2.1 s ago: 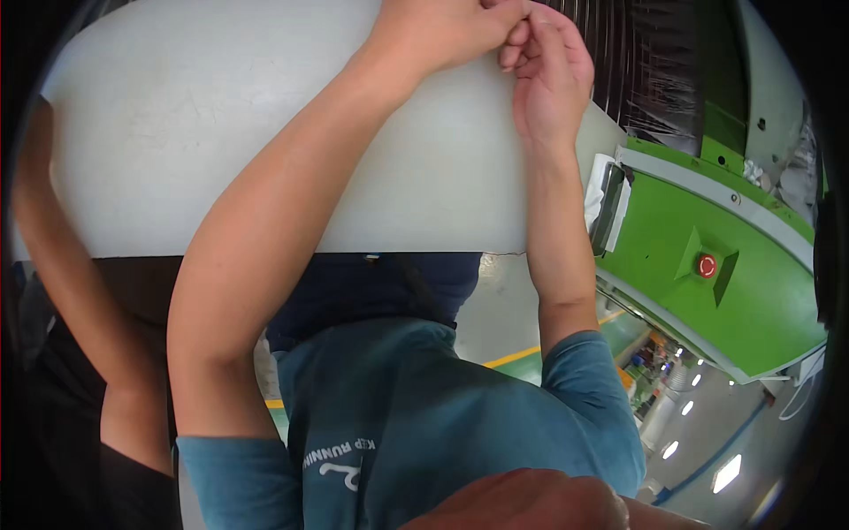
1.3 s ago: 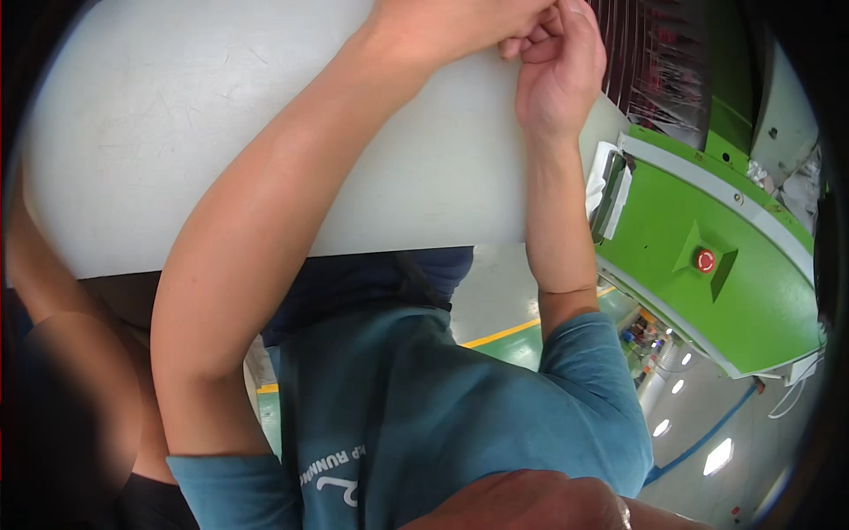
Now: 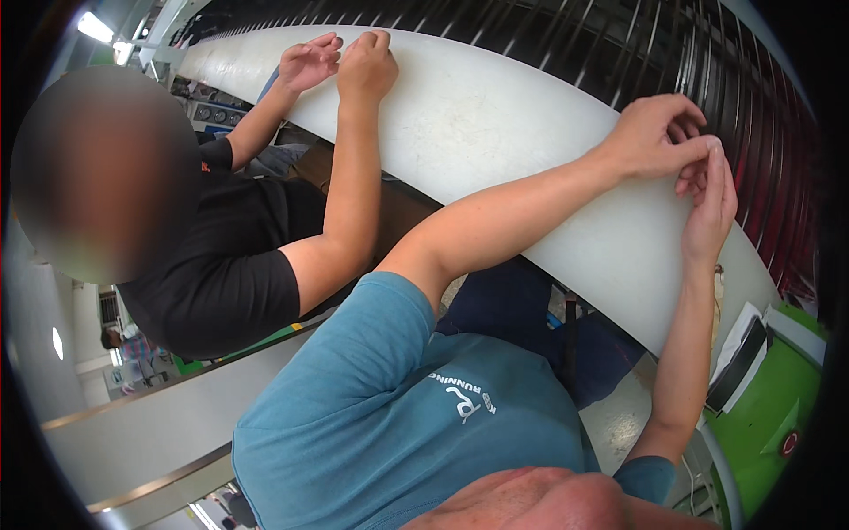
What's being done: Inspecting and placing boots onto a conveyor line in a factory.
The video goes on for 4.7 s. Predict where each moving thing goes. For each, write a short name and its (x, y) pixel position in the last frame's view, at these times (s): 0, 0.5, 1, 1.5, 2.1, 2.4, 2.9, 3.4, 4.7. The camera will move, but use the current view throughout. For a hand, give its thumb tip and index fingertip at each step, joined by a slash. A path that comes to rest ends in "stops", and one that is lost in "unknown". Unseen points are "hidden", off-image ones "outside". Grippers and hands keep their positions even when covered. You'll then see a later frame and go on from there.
left hand: (708, 146)/(693, 122) (710, 155)/(695, 139) (717, 164)/(688, 82) (722, 173)/(691, 99) (720, 172)/(696, 117) (722, 173)/(699, 124) (718, 172)/(701, 133) (719, 158)/(710, 135) (725, 170)/(703, 124)
right hand: (717, 154)/(692, 146) (721, 157)/(698, 146) (728, 161)/(699, 155) (735, 166)/(703, 126) (730, 167)/(696, 133) (732, 171)/(698, 139) (727, 170)/(695, 146) (722, 165)/(697, 153) (740, 168)/(726, 134)

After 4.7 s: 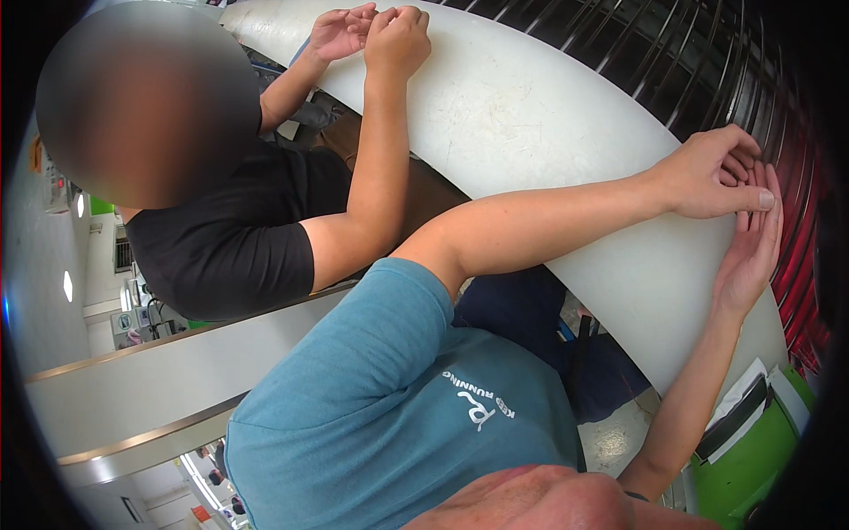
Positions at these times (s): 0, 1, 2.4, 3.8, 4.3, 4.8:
left hand: (763, 209)/(746, 151) (763, 197)/(757, 167) (757, 187)/(751, 157) (755, 186)/(753, 159) (732, 186)/(732, 166) (714, 190)/(713, 178)
right hand: (778, 209)/(768, 168) (786, 217)/(763, 163) (770, 202)/(758, 158) (768, 197)/(758, 157) (738, 171)/(743, 156) (730, 181)/(726, 172)

